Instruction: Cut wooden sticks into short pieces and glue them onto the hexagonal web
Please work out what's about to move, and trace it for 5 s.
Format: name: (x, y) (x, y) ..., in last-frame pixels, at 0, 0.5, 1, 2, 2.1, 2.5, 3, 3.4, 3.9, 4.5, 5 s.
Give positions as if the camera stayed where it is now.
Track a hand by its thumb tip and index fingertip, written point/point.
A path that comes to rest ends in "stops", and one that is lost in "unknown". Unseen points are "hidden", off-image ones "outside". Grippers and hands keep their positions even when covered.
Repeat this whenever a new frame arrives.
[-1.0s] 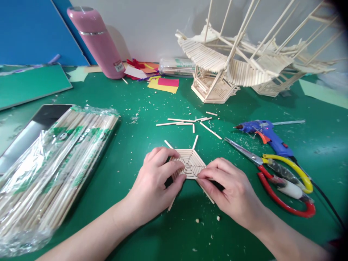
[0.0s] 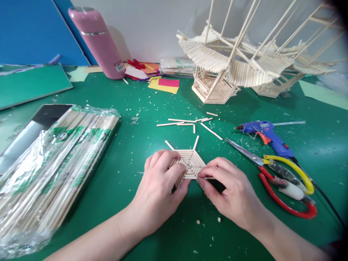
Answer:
red and yellow handled scissors: (277, 178) (277, 178) (277, 178) (277, 178) (277, 178) (273, 172) (268, 189) (226, 200) (221, 203) (218, 204) (216, 203)
short wooden stick: (191, 177) (191, 177) (195, 180) (202, 189) (204, 188) (198, 174) (186, 164) (185, 167) (192, 176) (194, 182) (193, 185)
right hand: (204, 179)/(199, 179) (204, 179)/(199, 180) (207, 180)/(204, 184) (208, 192)/(204, 188) (228, 183)/(221, 168) (281, 185)/(279, 163) (262, 200)/(265, 173) (224, 226)/(227, 184) (218, 224)/(222, 184) (226, 228)/(217, 191) (224, 231)/(215, 188)

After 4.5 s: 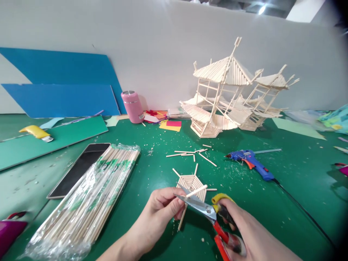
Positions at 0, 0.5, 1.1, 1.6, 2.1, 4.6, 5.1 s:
red and yellow handled scissors: (217, 219) (218, 220) (228, 227) (244, 230) (234, 221) (230, 210) (230, 211)
short wooden stick: (196, 191) (195, 194) (212, 200) (230, 200) (212, 187) (208, 182) (208, 183)
left hand: (186, 199)/(190, 207) (186, 201)/(190, 210) (201, 209)/(204, 222) (218, 208)/(225, 224) (203, 196)/(209, 206) unknown
right hand: (227, 242)/(215, 206) (226, 247)/(215, 206) (238, 256)/(221, 209) (251, 250)/(233, 212) (240, 237)/(232, 220) (237, 230)/(230, 212) (236, 231)/(228, 210)

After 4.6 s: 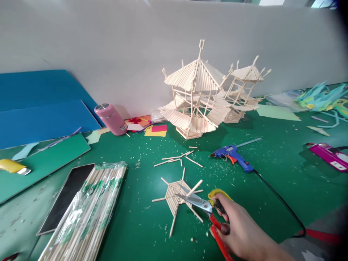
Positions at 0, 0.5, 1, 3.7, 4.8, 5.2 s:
red and yellow handled scissors: (214, 212) (214, 212) (217, 212) hidden (217, 221) (215, 221)
short wooden stick: (194, 188) (195, 188) (200, 185) (196, 204) (196, 201) (192, 199)
right hand: (220, 228)/(213, 214) (219, 229)/(212, 212) (214, 232)/(211, 211) unknown

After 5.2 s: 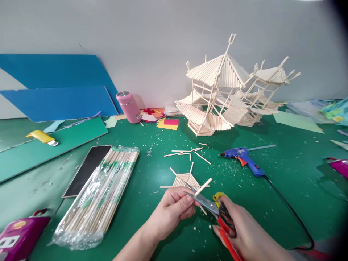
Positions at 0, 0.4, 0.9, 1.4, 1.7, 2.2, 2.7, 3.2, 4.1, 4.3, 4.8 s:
red and yellow handled scissors: (220, 215) (221, 211) (221, 215) (221, 214) (221, 214) (222, 215) (221, 215) (223, 214) (228, 199) (240, 192) (235, 185)
short wooden stick: (202, 188) (202, 188) (203, 191) (202, 191) (202, 190) (202, 190) (202, 191) (201, 191) (210, 197) (176, 184) (203, 191)
left hand: (195, 198)/(201, 209) (195, 201)/(201, 211) (194, 203)/(200, 216) (195, 203)/(200, 209) (195, 202)/(199, 211) (195, 203)/(200, 213) (194, 204)/(198, 216) (190, 190)/(198, 201) (197, 193)/(198, 206) (176, 181)/(178, 187) (193, 195)/(194, 195)
right hand: (216, 228)/(216, 217) (217, 227)/(213, 200) (218, 232)/(217, 215) (218, 231)/(217, 211) (220, 233)/(218, 213) (218, 234)/(219, 215) (217, 235)/(219, 217) (227, 228)/(224, 219) (231, 205)/(231, 188) (231, 199)/(231, 187) (215, 187)/(214, 181)

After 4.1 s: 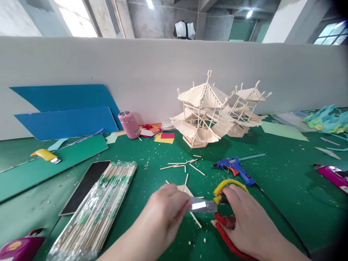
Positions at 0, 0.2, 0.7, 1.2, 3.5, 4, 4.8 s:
red and yellow handled scissors: (220, 209) (231, 201) (223, 193) (223, 193) hidden hidden (209, 226)
short wooden stick: (196, 202) (168, 192) (194, 201) (194, 203) (184, 194) (181, 193) (183, 185)
left hand: (184, 199)/(187, 212) (167, 190)/(170, 195) (185, 204)/(187, 204) (193, 210)/(197, 220) (181, 203)/(185, 209) (179, 203)/(184, 205) (185, 190)/(187, 201)
right hand: (224, 215)/(222, 198) (222, 209)/(223, 197) (205, 195)/(205, 191) (208, 199)/(208, 196) unknown

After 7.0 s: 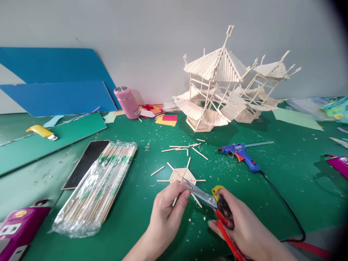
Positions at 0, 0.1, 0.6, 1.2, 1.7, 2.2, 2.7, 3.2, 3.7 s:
red and yellow handled scissors: (218, 207) (218, 208) (217, 202) (194, 191) (196, 194) (199, 184) (222, 190) (220, 186) (207, 188)
short wooden stick: (188, 188) (187, 188) (198, 201) hidden hidden hidden hidden hidden hidden
left hand: (189, 192)/(194, 197) (188, 193)/(192, 201) (194, 199)/(201, 205) (187, 182)/(193, 181) (189, 182)/(196, 182) (197, 188)/(203, 191) (221, 207)/(230, 205) (222, 201)/(231, 201) (207, 192)/(212, 194)
right hand: (211, 222)/(214, 205) (211, 223)/(214, 208) (208, 211)/(216, 206) (210, 196)/(204, 182) (204, 195)/(200, 187) (206, 185)/(202, 179) (222, 195)/(216, 189) (221, 193)/(217, 195) (215, 197)/(209, 188)

